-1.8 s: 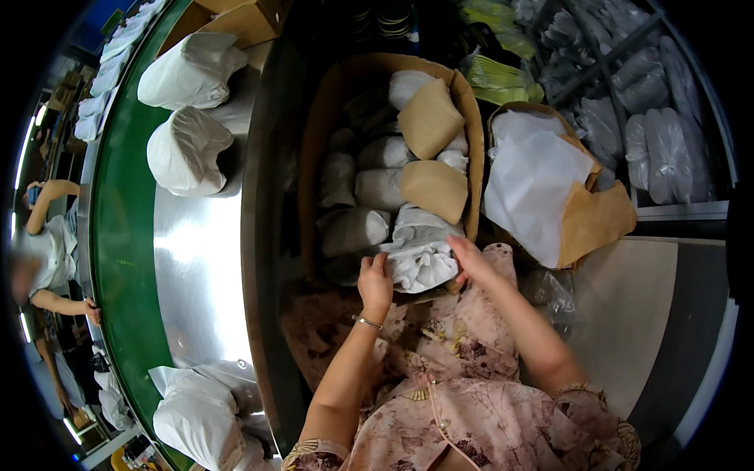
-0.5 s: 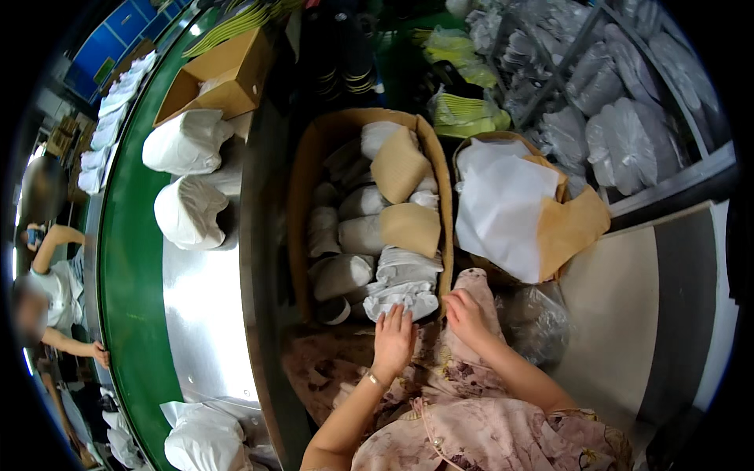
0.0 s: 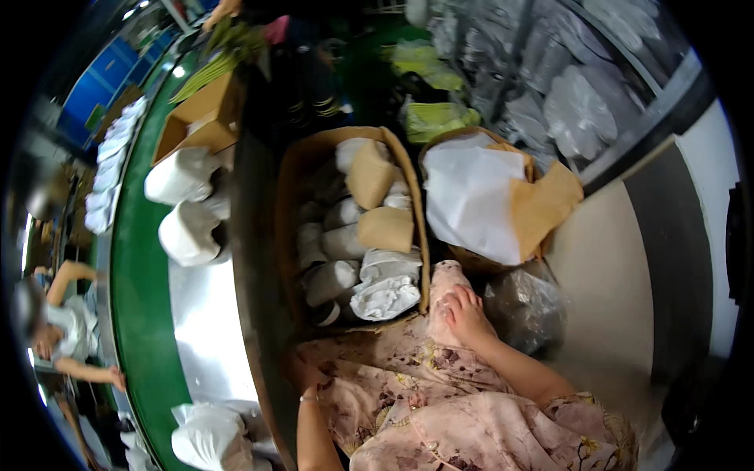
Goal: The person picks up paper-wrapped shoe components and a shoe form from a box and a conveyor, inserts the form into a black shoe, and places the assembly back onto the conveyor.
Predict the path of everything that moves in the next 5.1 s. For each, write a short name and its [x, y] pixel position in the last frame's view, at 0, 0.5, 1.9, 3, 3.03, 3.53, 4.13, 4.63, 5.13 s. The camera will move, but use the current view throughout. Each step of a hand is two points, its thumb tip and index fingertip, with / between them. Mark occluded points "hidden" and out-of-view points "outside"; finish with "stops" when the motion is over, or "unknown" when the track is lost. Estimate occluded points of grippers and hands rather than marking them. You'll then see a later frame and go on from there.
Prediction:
brown cardboard shoe form: hidden hidden hidden outside outside outside outside outside [291, 459]
left hand: [307, 351]/[303, 348] [310, 337]/[301, 337] outside outside outside outside outside outside/[311, 470] outside/[286, 462]
right hand: [452, 313]/[452, 298] [461, 306]/[459, 292] outside outside outside outside outside [273, 458]/[261, 451] [284, 432]/[274, 420]

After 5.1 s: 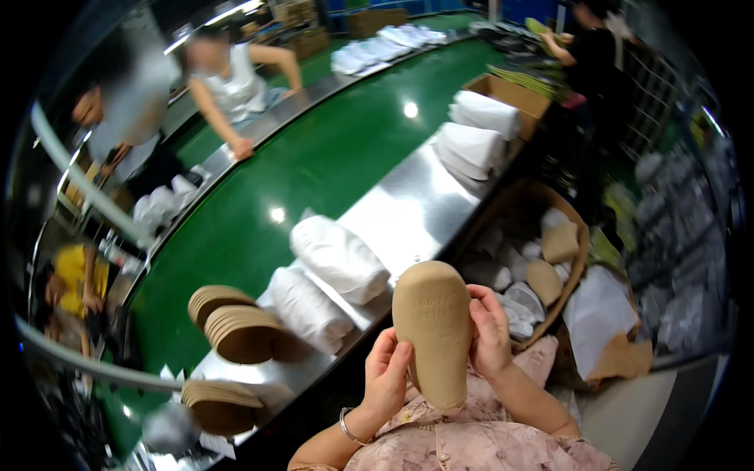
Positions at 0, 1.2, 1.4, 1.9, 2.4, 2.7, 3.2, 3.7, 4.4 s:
brown cardboard shoe form: [434, 330] [520, 338] [513, 336] [503, 332] [512, 317] [520, 285] [482, 294] [474, 309] [470, 316]
white tissue paper sheet: [598, 316] [598, 316] [599, 312] [596, 319] [614, 312] [584, 318] [517, 301] [494, 329] [507, 346]
left hand: [402, 341]/[413, 331] [506, 319]/[512, 327] [501, 317]/[505, 326] [493, 313]/[496, 323] [504, 298]/[504, 306] [510, 286]/[507, 293] [475, 317]/[478, 309] [467, 322]/[469, 312] [469, 319]/[469, 309]
right hand: [477, 301]/[461, 291] [583, 343]/[591, 339] [572, 315]/[587, 311] [575, 302]/[586, 299] [597, 316]/[593, 306] [557, 337]/[558, 321] [489, 325]/[494, 303] stops

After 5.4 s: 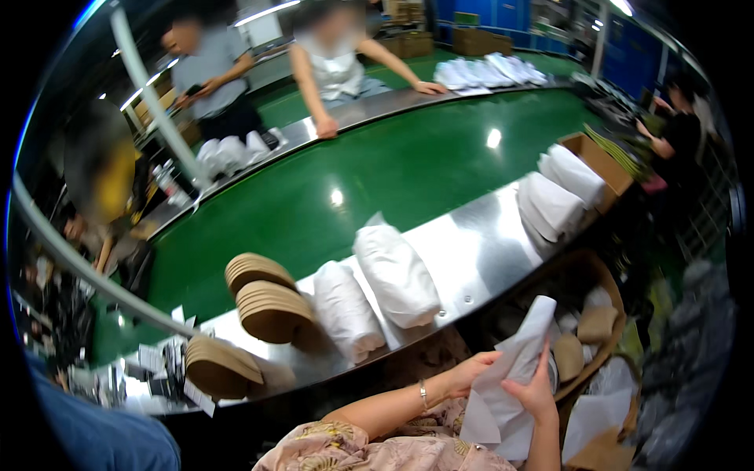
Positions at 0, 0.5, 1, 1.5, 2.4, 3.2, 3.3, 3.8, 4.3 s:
white tissue paper sheet: [512, 377] [548, 324] [507, 344] [501, 348] [503, 353] [506, 316] [500, 319] [508, 316] [520, 330]
left hand: [505, 368]/[520, 359] [504, 365]/[510, 346] [486, 326]/[493, 313] [476, 334]/[509, 328] [498, 343]/[512, 339] [494, 310]/[512, 306] [487, 307]/[508, 306] [490, 307]/[528, 313] [503, 333]/[548, 331]
right hand: [504, 387]/[545, 332] [531, 328]/[569, 287] [501, 352]/[539, 310] [544, 346]/[528, 339] [535, 342]/[530, 334] [524, 364]/[537, 354] [523, 367]/[531, 358] [530, 357]/[531, 344] [526, 382]/[528, 348]

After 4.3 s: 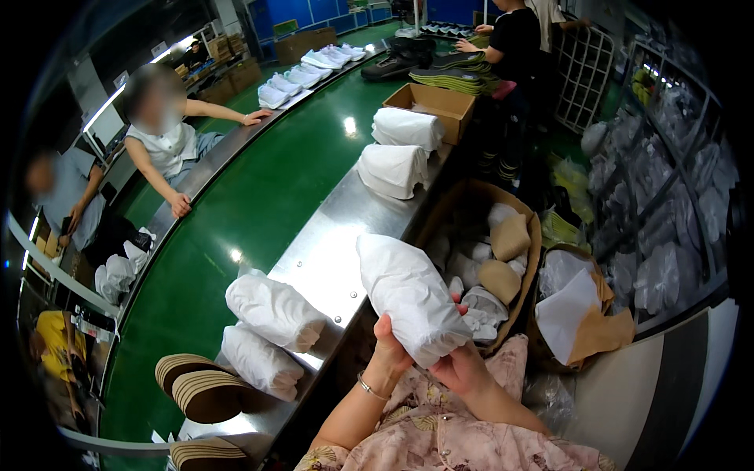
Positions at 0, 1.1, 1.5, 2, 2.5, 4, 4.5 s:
white tissue paper sheet: [410, 297] [429, 276] [443, 323] [449, 330] [264, 300] [242, 339] [242, 339]
left hand: [381, 313]/[442, 283] [441, 326]/[411, 280] [374, 303]/[367, 285] [357, 331]/[361, 315] [222, 350]/[200, 314] [491, 248]/[482, 243] [497, 239]/[485, 232]
right hand: [447, 338]/[436, 306] [433, 342]/[474, 294] [460, 368]/[477, 333] [451, 387]/[484, 329] [284, 350]/[310, 297] [517, 236]/[531, 237] [522, 245]/[534, 244]

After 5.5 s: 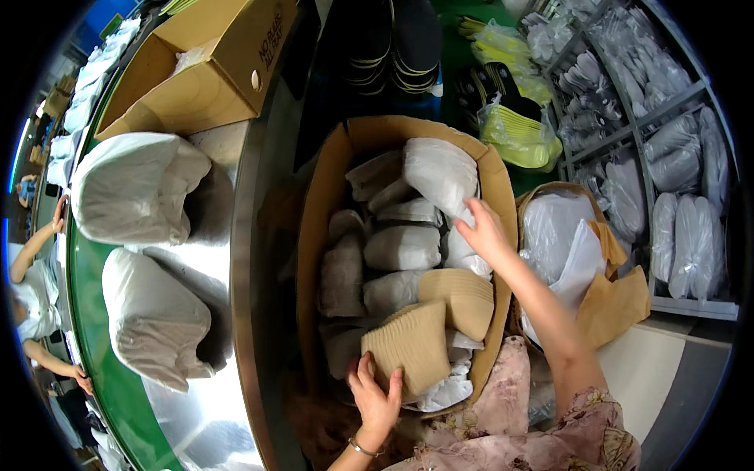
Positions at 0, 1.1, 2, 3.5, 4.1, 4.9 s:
thick stack of cardboard shoe forms: [406, 347] [407, 352] [407, 414] stops
rounded stack of paper-wrapped forms: [441, 174] [429, 184] [440, 341] outside outside [184, 468]
left hand: [398, 373]/[366, 356] [391, 377]/[359, 360] [375, 341]/[400, 325] outside/[302, 463] outside/[306, 438] outside/[209, 444]
right hand: [456, 222]/[465, 200] [412, 172]/[431, 164] [437, 236]/[403, 254] outside/[429, 448] outside [255, 468]/[211, 426]

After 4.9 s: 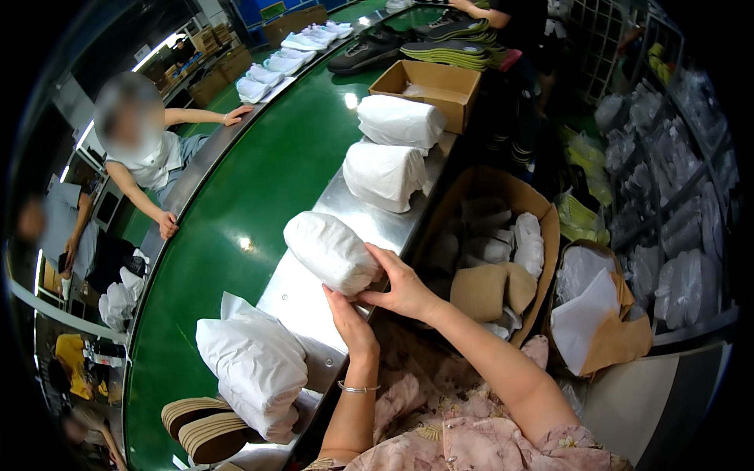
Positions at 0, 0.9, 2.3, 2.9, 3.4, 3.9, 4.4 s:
tapered paper-wrapped shoe form: [486, 207] [486, 207] [497, 198] [522, 244] [491, 264] [463, 272] [563, 249]
rounded paper-wrapped shoe form: hidden hidden [495, 219] [532, 286] [530, 293] [521, 273] [454, 245]
left hand: [334, 292]/[333, 272] [395, 330]/[370, 311] [428, 295]/[418, 284] [528, 312]/[516, 257] [480, 276]/[486, 256] [427, 280]/[455, 264] [444, 254]/[444, 240]
right hand: [365, 295]/[373, 242] [378, 292]/[395, 236] [521, 217]/[511, 212] [563, 279]/[549, 273] [565, 192]/[551, 162] [547, 271]/[538, 271] [587, 257]/[572, 248]

